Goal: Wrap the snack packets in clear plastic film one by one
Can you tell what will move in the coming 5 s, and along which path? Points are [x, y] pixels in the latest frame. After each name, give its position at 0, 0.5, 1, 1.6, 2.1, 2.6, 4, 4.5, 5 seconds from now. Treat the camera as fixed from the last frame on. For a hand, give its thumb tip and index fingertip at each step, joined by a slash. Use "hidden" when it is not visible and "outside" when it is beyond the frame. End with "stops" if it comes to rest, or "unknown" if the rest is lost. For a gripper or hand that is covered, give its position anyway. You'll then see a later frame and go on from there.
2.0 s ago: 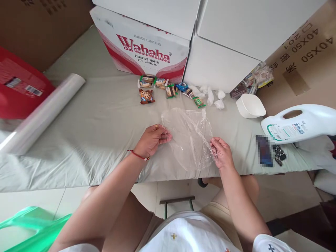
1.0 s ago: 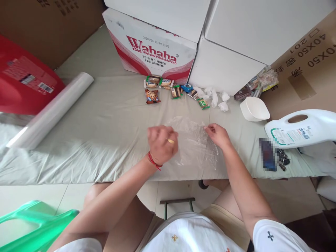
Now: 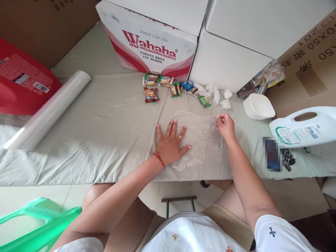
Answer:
clear plastic film sheet: [198, 140] [200, 140] [199, 140] [199, 139] [193, 138] [193, 140] [179, 139] stops
green snack packet: [204, 102] [204, 102] [204, 102] [204, 102] [204, 102] [204, 102] [213, 94] [198, 86] [199, 89]
left hand: [190, 145]/[185, 127] [191, 147]/[183, 125] [189, 141]/[178, 123] [183, 133]/[177, 122] [178, 126]/[172, 122] [179, 128]/[184, 127] [183, 138]/[178, 123] stops
right hand: [215, 116]/[218, 118] [230, 108]/[230, 110] [217, 144]/[219, 144] [194, 167]/[195, 157] [166, 168]/[164, 170] [170, 162]/[168, 162] [210, 82]/[212, 92] [189, 90]/[199, 87] [196, 92]/[203, 91]

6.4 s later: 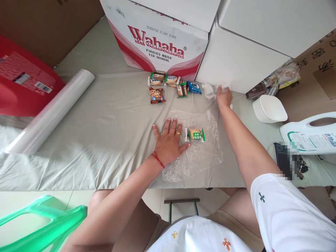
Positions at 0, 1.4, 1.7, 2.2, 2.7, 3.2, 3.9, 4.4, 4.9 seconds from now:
clear plastic film sheet: [194, 147] [194, 147] [194, 147] [189, 145] [192, 153] [191, 151] [190, 151] [191, 152] [188, 152]
left hand: [189, 142]/[182, 124] [190, 148]/[181, 123] [180, 135]/[178, 124] [170, 121]/[168, 116] [164, 146]/[172, 149] [158, 153]/[156, 137] [148, 142]/[148, 144] [167, 137]/[162, 137] [141, 125]/[145, 124]
right hand: [211, 88]/[209, 87] [190, 145]/[189, 133] [197, 127]/[197, 120] [203, 114]/[207, 113] [215, 143]/[216, 145] [223, 132]/[220, 133] [208, 130]/[212, 130] stops

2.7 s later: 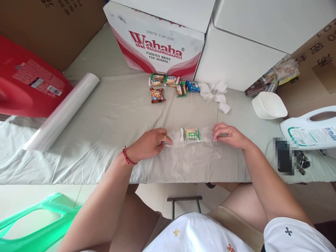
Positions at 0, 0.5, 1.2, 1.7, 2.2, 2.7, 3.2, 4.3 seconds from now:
clear plastic film sheet: [191, 148] [191, 147] [190, 148] [191, 148] [188, 149] [189, 151] [189, 148] [184, 136]
left hand: [165, 143]/[173, 146] [160, 150]/[158, 135] [150, 139]/[150, 141] [168, 134]/[163, 135] [143, 122]/[147, 122] [178, 145]/[194, 141] [179, 145]/[194, 143] [163, 134]/[160, 143]
right hand: [214, 139]/[215, 141] [222, 129]/[219, 130] [208, 127]/[211, 127] [209, 127]/[211, 128] [210, 128]/[211, 129] [209, 157]/[207, 148] [208, 139]/[207, 142] [200, 128]/[201, 131]

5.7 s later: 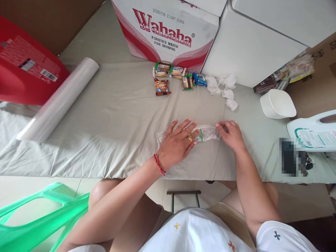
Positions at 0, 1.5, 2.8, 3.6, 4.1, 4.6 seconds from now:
clear plastic film sheet: [195, 135] [188, 144] [190, 132] [191, 131] [192, 135] [186, 139]
green snack packet: [196, 135] [191, 131] [191, 132] [192, 131] [192, 135] [186, 139]
left hand: [194, 141]/[200, 133] [186, 137]/[190, 138] [184, 141]/[190, 142] [184, 125]/[187, 128] [189, 125]/[187, 130] [183, 128]/[182, 122]
right hand: [215, 125]/[217, 127] [197, 134]/[195, 127] [191, 124]/[191, 127] [193, 121]/[194, 124] [195, 122]/[195, 124] [192, 137]/[184, 132]

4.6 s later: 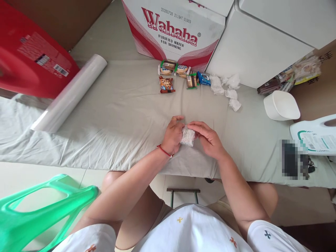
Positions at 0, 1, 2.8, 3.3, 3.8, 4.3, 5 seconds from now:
clear plastic film sheet: [188, 137] [203, 126] hidden hidden hidden hidden hidden
green snack packet: [188, 137] [203, 126] hidden hidden hidden hidden hidden
crumpled piece of plastic film: [235, 105] [235, 105] [235, 105] [235, 105] [235, 105] [210, 114] [202, 127]
left hand: [186, 126]/[185, 120] [209, 137]/[200, 145] [186, 127]/[191, 128] [187, 128]/[191, 129] [186, 128]/[191, 129] [200, 126]/[196, 129] [199, 132]/[198, 134]
right hand: [195, 135]/[187, 129] [208, 130]/[207, 134] unknown

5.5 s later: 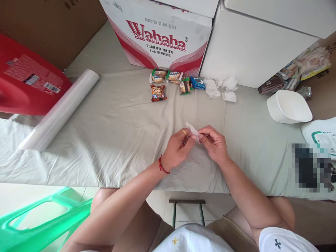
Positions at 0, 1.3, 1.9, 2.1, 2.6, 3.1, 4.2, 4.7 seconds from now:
crumpled piece of plastic film: [193, 131] [206, 130] [201, 127] [199, 126] [198, 124] [191, 120] [192, 126] [188, 125]
left hand: [196, 137]/[192, 144] [199, 137]/[197, 140] [188, 124]/[184, 130] [181, 118]/[180, 127] [191, 126]/[188, 137] [186, 123]/[189, 125] [178, 126]/[172, 122] [172, 114]/[168, 123]
right hand: [198, 136]/[196, 136] [216, 128]/[211, 133] [212, 127]/[212, 129] [214, 126]/[214, 128] [212, 127]/[213, 129] [210, 125]/[210, 133] [216, 125]/[219, 124] [214, 127]/[216, 126]

